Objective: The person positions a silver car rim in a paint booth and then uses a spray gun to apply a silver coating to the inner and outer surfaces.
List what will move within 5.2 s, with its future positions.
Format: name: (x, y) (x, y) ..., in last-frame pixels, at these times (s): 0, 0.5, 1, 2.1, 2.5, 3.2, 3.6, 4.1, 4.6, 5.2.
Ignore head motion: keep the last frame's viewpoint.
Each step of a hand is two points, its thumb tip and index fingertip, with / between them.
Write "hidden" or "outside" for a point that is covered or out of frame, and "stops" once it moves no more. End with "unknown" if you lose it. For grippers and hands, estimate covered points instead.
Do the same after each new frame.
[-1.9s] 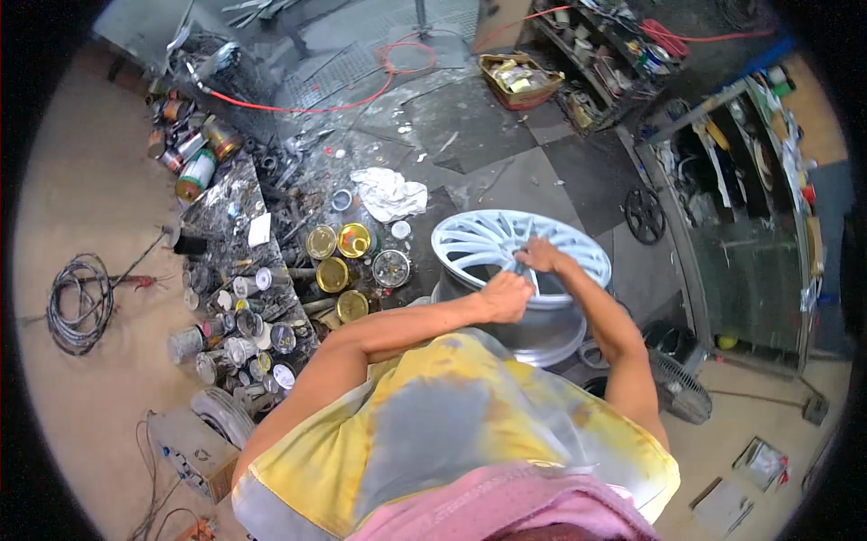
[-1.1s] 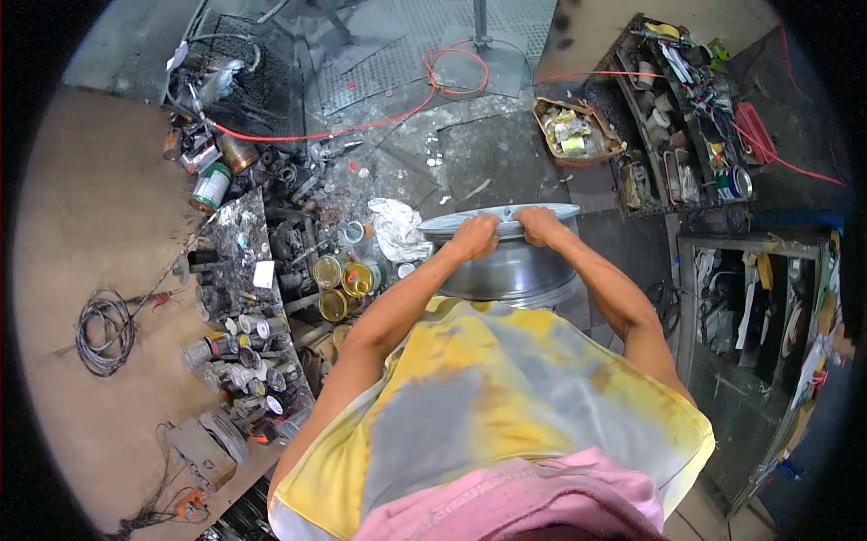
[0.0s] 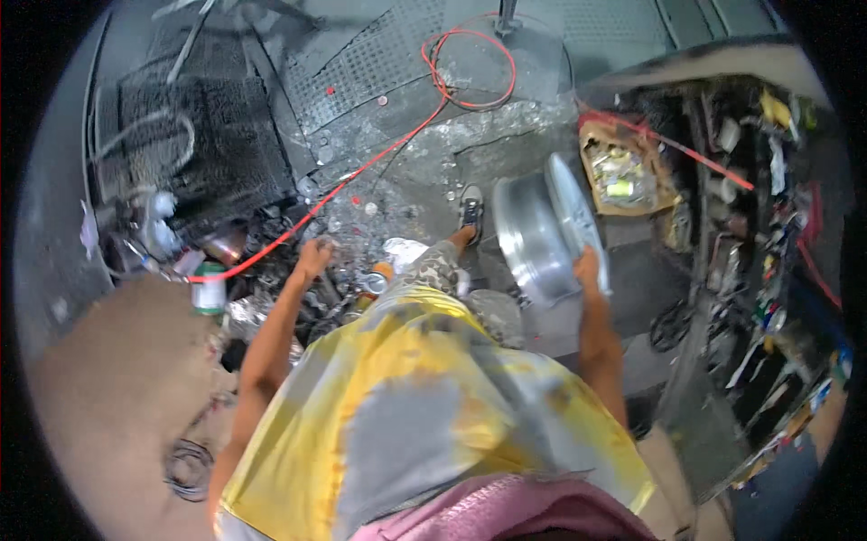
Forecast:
silver car rim: (547, 233) (572, 216) (574, 194) (585, 206) stops
left hand: (330, 242)/(332, 246) (330, 259)/(338, 268) (374, 153)/(381, 158) outside outside unknown
right hand: (576, 257)/(582, 238) (615, 229)/(625, 223) (543, 198)/(553, 199) outside unknown

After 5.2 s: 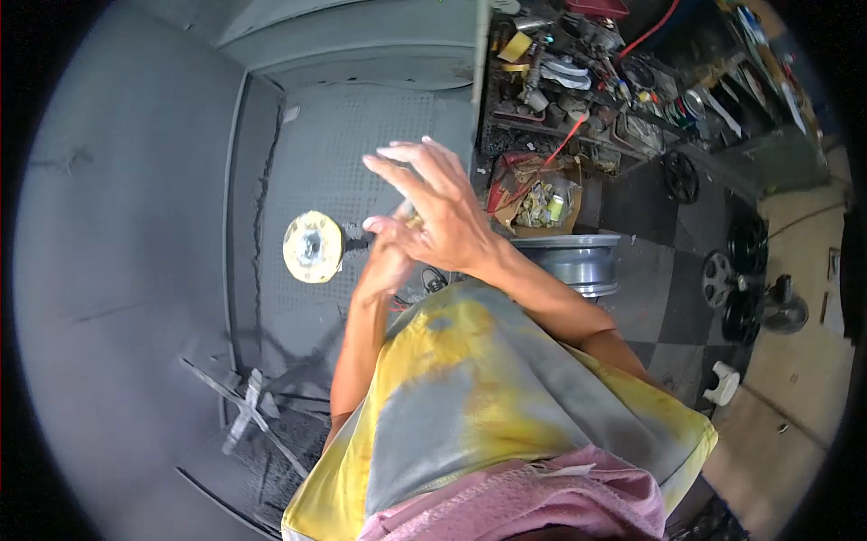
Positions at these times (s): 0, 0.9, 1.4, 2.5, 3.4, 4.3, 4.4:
used yellow masking tape wad: (410, 216) (566, 197) hidden hidden hidden hidden hidden
yellow masking tape roll: (515, 47) (515, 47) (515, 47) (557, 55) (365, 290) (396, 289) (392, 291)
left hand: (406, 207)/(432, 193) (490, 180)/(519, 191) (520, 295)/(517, 297) (468, 353)/(480, 341) (344, 279)/(346, 278) (325, 206)/(322, 202) (326, 208)/(324, 203)
right hand: (371, 228)/(375, 167) (548, 196)/(556, 179) (542, 118)/(546, 112) (558, 57)/(560, 49) (369, 313)/(368, 284) (380, 281)/(396, 287) (377, 285)/(393, 290)

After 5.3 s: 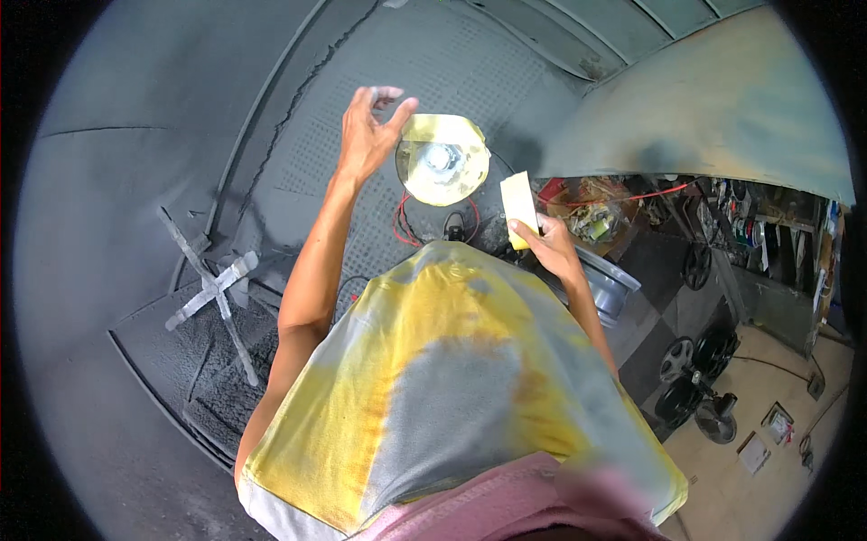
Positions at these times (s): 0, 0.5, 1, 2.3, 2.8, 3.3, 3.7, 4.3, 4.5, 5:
yellow masking tape roll: (522, 230) (512, 211) (482, 243) (515, 213) (498, 237) (470, 218) (532, 252) (518, 200) (500, 244) (464, 232)
left hand: (416, 105)/(395, 94) (484, 114)/(472, 114) (472, 122)/(462, 112) (509, 176)/(504, 171) (472, 111)/(460, 110) (463, 126)/(454, 121) (431, 120)/(425, 122) (501, 120)/(490, 121) (478, 116)/(464, 112) (468, 129)/(453, 120)
right hand: (513, 224)/(516, 228) (502, 228)/(505, 226) (471, 238)/(477, 245) (505, 226)/(507, 215) (488, 226)/(491, 235) (460, 219)/(469, 215) (523, 251)/(529, 248) (511, 214)/(509, 206) (486, 230)/(486, 245) (457, 227)/(459, 230)

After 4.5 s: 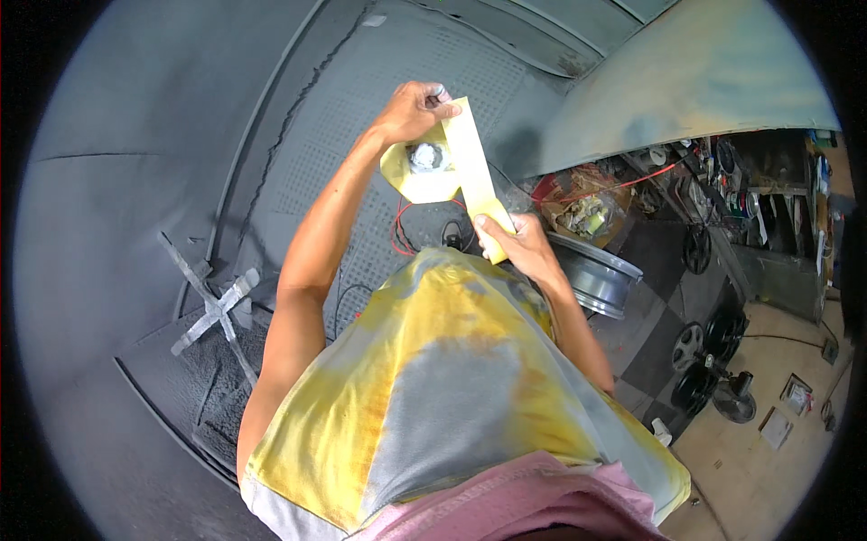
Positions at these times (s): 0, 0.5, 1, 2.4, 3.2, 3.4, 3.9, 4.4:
silver car rim: (595, 275) (595, 275) (595, 275) (595, 275) (590, 277) (584, 284) (561, 305) (471, 365)
yellow masking tape roll: (494, 233) (460, 229) (563, 286) hidden hidden hidden (653, 80) (653, 80)
left hand: (462, 113)/(448, 112) (454, 128)/(440, 122) (468, 138)/(454, 141) (449, 291)/(439, 297) (470, 376)/(467, 385) (482, 394)/(479, 402) (490, 401)/(491, 406) (442, 372)/(450, 378)
right hand: (479, 221)/(482, 237) (452, 224)/(454, 229) (550, 280)/(564, 282) (560, 330)/(567, 332) (621, 261)/(622, 247) (613, 269)/(610, 256) (585, 285)/(579, 274) (529, 315)/(520, 305)

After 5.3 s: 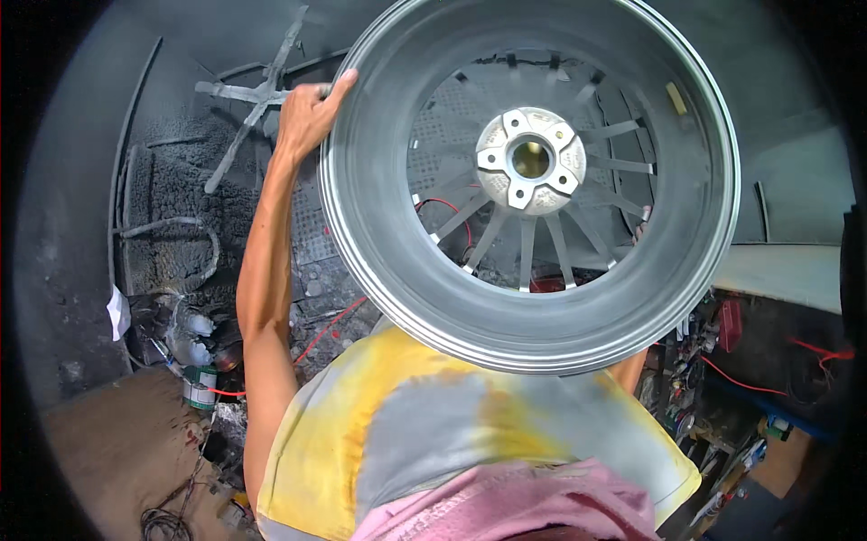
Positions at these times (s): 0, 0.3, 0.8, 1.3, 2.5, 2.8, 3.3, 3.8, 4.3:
silver car rim: (530, 169) (568, 147) (562, 147) (557, 152) (555, 143) stops
spray gun with paper-covered cup: (138, 331) (138, 331) (138, 331) (138, 331) (138, 331) (145, 332) (145, 319) (151, 280) (625, 121)
red air hose: (336, 319) (336, 319) (336, 319) (336, 319) (336, 319) (336, 319) (341, 331) (360, 317) (540, 305)
left hand: (352, 76)/(325, 117) (443, 5)/(409, 37) (459, 14)/(425, 36) (442, 6)/(423, 38) (254, 358)/(255, 360) (192, 366)/(186, 379) (180, 343)/(191, 346) (206, 331)/(217, 331) (629, 317)/(612, 285)
right hand: (662, 202)/(646, 196) (670, 210)/(656, 205) (644, 218)/(632, 215) (614, 247)/(608, 248) (527, 289)/(528, 295) (494, 303)/(499, 308) (359, 311)/(376, 306) (196, 330)/(192, 289) (638, 153)/(647, 100)

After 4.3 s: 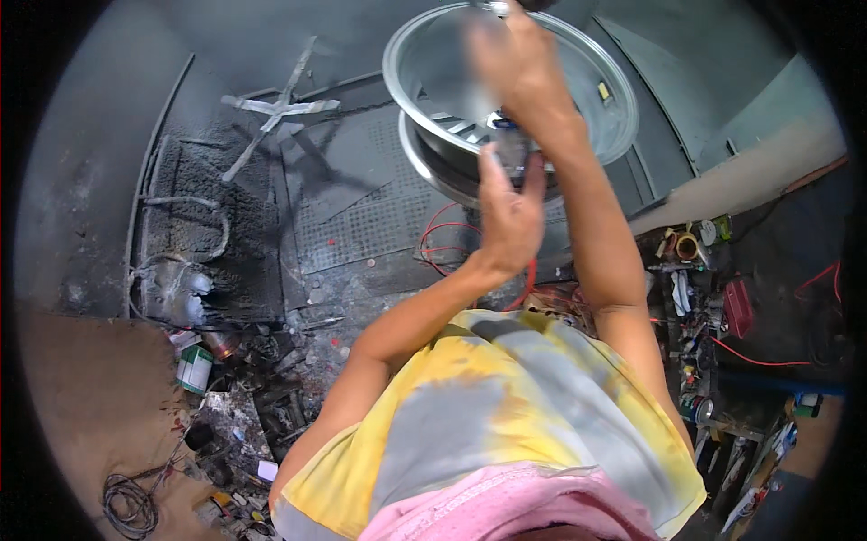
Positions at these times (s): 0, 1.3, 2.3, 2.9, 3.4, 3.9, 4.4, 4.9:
silver car rim: (504, 108) (502, 96) (507, 110) (506, 112) (494, 82) (488, 78) (509, 126) (509, 130)
spray gun with paper-covered cup: (499, 34) (491, 44) (555, 65) (497, 42) (538, 62) (512, 53) (528, 57) (531, 56)
red air hose: (526, 287) (529, 349) (518, 357) (520, 346) (527, 362) (528, 372) (503, 357) (498, 355)
left hand: (538, 156)/(517, 138) (446, 142)/(414, 143) (567, 171)/(547, 207) (423, 111)/(412, 101) (435, 128)/(447, 143) (399, 85)/(400, 88) (392, 105)/(398, 108) (401, 131)/(405, 132)
right hand: (476, 24)/(485, 4) (516, 132)/(523, 116) (572, 187)/(583, 167) (515, 136)/(524, 120) (545, 95)/(557, 94) (529, 105)/(539, 106) (533, 99)/(550, 101) (538, 100)/(553, 101)

